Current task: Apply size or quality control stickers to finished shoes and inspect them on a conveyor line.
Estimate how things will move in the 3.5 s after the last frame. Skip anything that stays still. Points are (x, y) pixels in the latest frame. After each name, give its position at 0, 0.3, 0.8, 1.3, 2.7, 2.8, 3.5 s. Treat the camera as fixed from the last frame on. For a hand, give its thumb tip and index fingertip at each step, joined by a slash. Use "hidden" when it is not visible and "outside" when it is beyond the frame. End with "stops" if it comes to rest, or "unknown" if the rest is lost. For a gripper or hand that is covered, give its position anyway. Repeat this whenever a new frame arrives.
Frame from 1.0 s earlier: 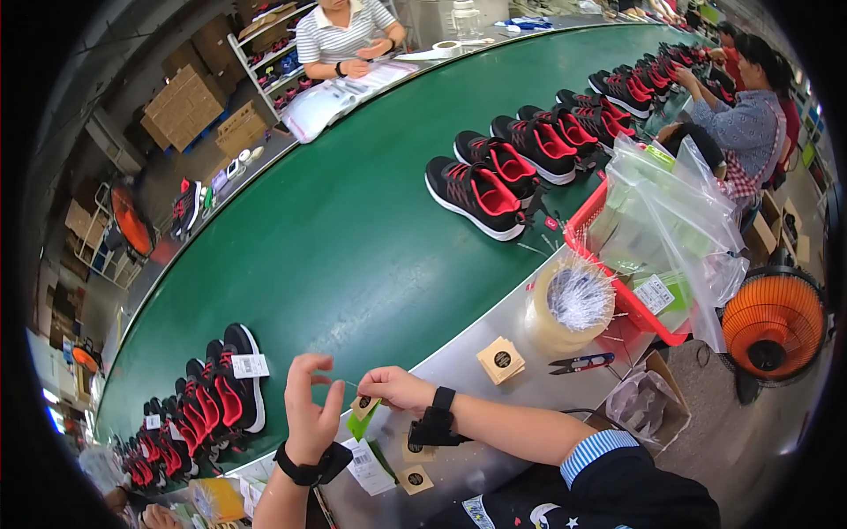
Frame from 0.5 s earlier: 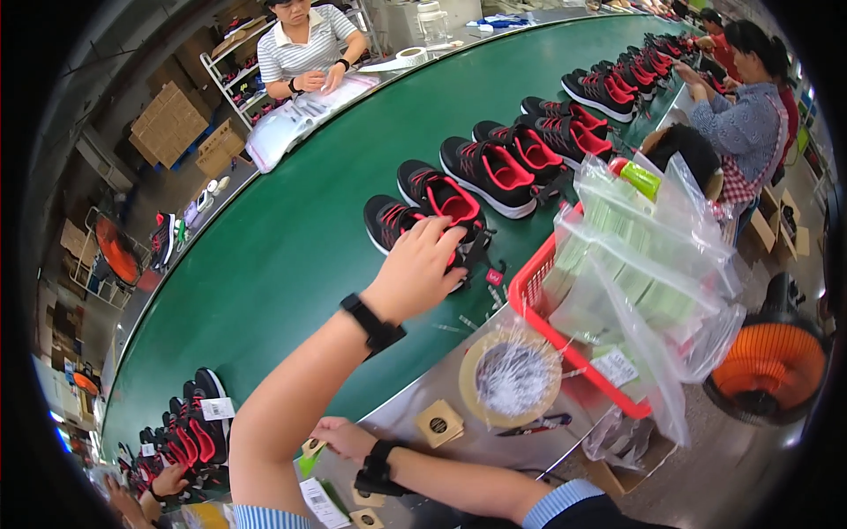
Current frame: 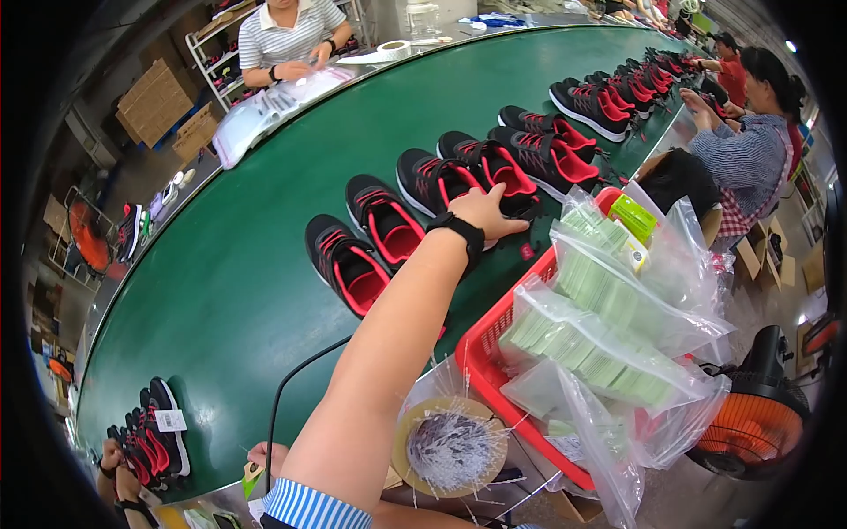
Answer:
black and red sneaker: (347, 268) (334, 270) (205, 369) (168, 432) (144, 451) stops
black and red sneaker: (385, 222) (376, 234) (227, 340) (176, 407) (155, 427) stops
black and red sneaker: (437, 185) (426, 207) (257, 323) (195, 395) (174, 404) stops
black and red sneaker: (490, 167) (484, 210) (296, 338) (209, 408) (191, 435) stops
green and brown hang tag bundle: (251, 477) (260, 476) (275, 473) (269, 431) (231, 368) (228, 370) hidden
left hand: (523, 230)/(497, 186) (496, 266)/(469, 233) (319, 393)/(287, 358) (252, 448)/(226, 415) (196, 349)/(200, 353) (192, 352)/(197, 357) (207, 385)/(199, 378)
right hand: (264, 445)/(260, 442) (261, 439)/(257, 434) (268, 450)/(266, 450) (264, 412)/(264, 408) (235, 360)/(234, 353) (232, 363)/(233, 357) (213, 375)/(215, 374)

